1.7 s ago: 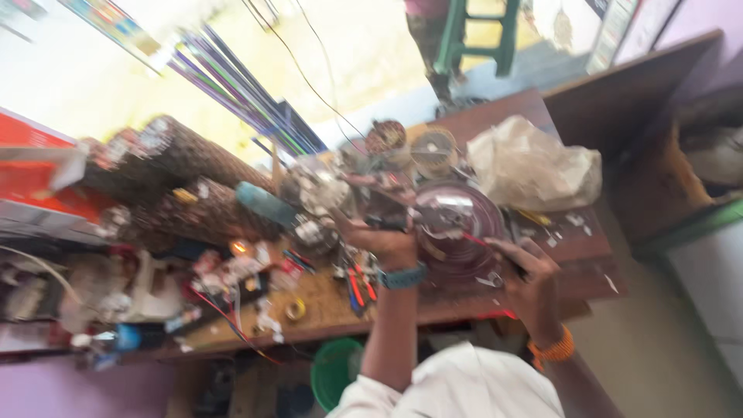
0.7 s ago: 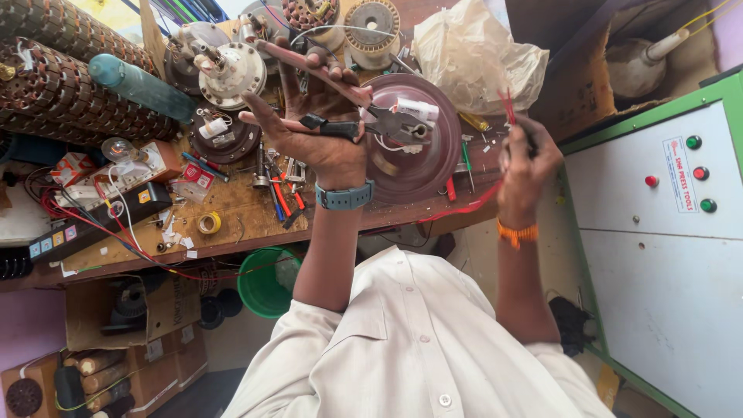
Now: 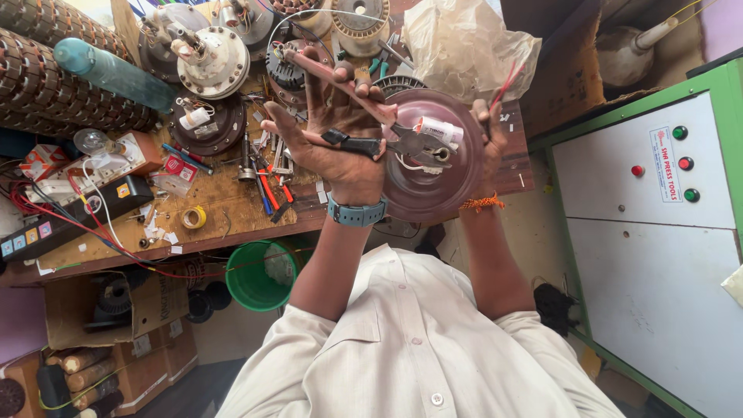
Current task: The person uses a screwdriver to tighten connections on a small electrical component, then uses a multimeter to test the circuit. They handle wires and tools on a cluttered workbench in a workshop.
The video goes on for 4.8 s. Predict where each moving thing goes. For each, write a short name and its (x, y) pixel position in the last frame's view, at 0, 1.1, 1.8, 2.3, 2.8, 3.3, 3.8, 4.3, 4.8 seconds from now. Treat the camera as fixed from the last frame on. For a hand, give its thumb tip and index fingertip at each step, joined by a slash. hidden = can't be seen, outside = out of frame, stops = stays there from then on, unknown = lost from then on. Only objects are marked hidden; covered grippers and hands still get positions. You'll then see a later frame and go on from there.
pink-handled pliers: (377, 131) (316, 86) (246, 153) (212, 185) stops
maroon ceiling fan motor: (427, 154) (403, 108) (398, 122) stops
red test leads: (497, 98) (534, 131) (483, 197) (481, 222) hidden hidden hidden hidden hidden
green plastic stool: hidden hidden hidden hidden (626, 167) (614, 162) (617, 322) (517, 388) outside
left hand: (262, 114)/(309, 53) (229, 83)/(263, 93) (197, 136)/(171, 143) (131, 159)/(87, 150) (200, 185)/(190, 177) (457, 267)/(464, 248) (460, 143)/(488, 132) (492, 297)/(506, 288) outside/(546, 386)
right hand: (502, 100)/(485, 117) (531, 133)/(528, 123) (485, 206)/(480, 205) (476, 229)/(477, 226) (576, 319)/(614, 298) outside outside outside outside

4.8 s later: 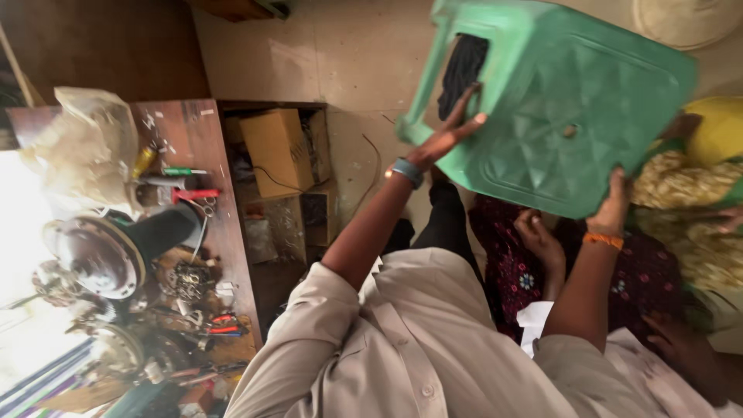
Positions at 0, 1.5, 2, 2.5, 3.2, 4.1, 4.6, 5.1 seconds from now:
maroon ceiling fan motor: (99, 255) (99, 255) (99, 255) (99, 255) (107, 214) outside outside (3, 156)
green plastic stool: (551, 110) outside hidden hidden hidden hidden hidden hidden
cream plastic bag: (81, 151) (81, 151) (81, 151) (81, 151) (81, 151) (98, 119) (152, 139) (156, 128)
left hand: (486, 116)/(474, 79) outside unknown

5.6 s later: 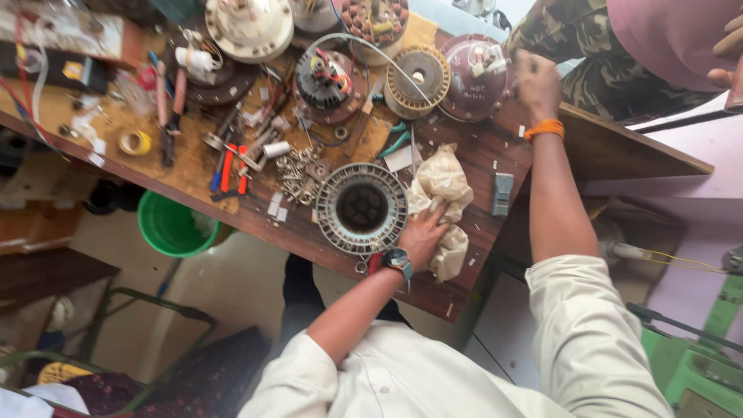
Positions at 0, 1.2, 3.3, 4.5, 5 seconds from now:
left hand: (436, 240)/(446, 226) (440, 232)/(455, 212) (99, 268)/(116, 266) outside outside
right hand: (511, 41)/(508, 61) (514, 146)/(506, 130) (351, 180)/(358, 172) outside outside

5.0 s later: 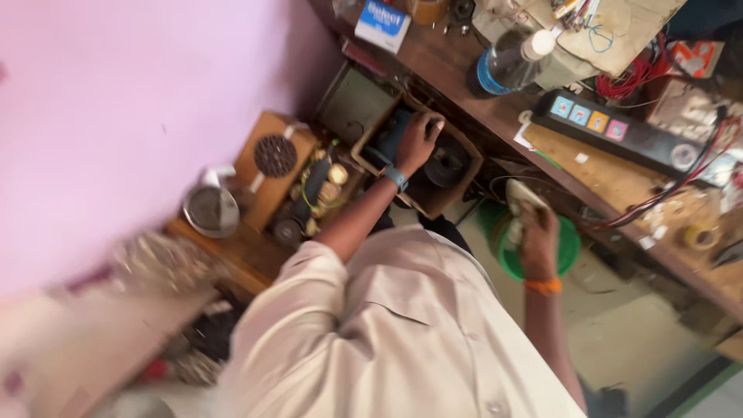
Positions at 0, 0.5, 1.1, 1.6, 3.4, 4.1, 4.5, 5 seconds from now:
folded greenish banknotes: (525, 207) (522, 299) (468, 225) (553, 269) (541, 337) (549, 318) (546, 343) (549, 324)
wooden cash drawer: (432, 110) (418, 108) (393, 129) stops
left hand: (445, 122)/(443, 115) (428, 120)/(422, 101) (378, 192)/(376, 171) (447, 182)/(449, 175) (466, 107)/(462, 100) (440, 124)/(433, 99) (480, 106)/(466, 104) (455, 123)/(449, 125)
right hand: (528, 207)/(520, 203) (524, 295)/(520, 290) (474, 213)/(474, 206) (555, 265)/(557, 256) (550, 340)/(549, 338) (557, 322)/(560, 319) (552, 348)/(550, 350) (557, 328)/(558, 326)

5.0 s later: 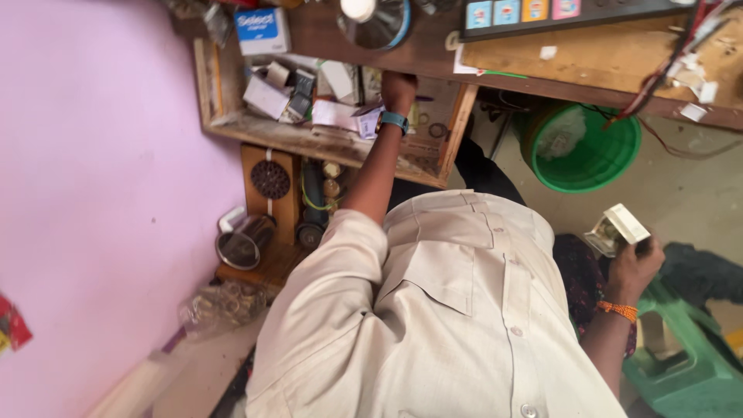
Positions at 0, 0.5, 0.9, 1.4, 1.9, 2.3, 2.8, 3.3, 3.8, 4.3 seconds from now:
folded greenish banknotes: (616, 230) (429, 103) (411, 68) (411, 68) (411, 68) hidden hidden hidden hidden hidden
wooden cash drawer: (333, 114) (333, 114) (333, 114) (333, 114) (333, 114) (313, 103) (323, 53) hidden hidden hidden
purple banknote: (368, 121) (368, 121) (368, 121) (367, 117) (427, 156) (487, 130) (524, 168) (450, 156) (567, 259) (725, 248)
left hand: (415, 61)/(411, 66) (326, 161)/(313, 144) (332, 201)/(330, 199) (315, 212)/(316, 207) (286, 144)/(292, 148) (304, 106)/(300, 113) (300, 39)/(307, 21) (430, 151)/(432, 149) (549, 218)/(552, 207) (656, 189)/(676, 195)
right hand: (629, 232)/(630, 228) (430, 92)/(433, 81) (434, 64)/(421, 62) (389, 71)/(380, 63) (456, 111)/(446, 118) (518, 123)/(515, 121) (539, 170)/(537, 163) (451, 148)/(454, 130) (562, 228)/(574, 211) outside

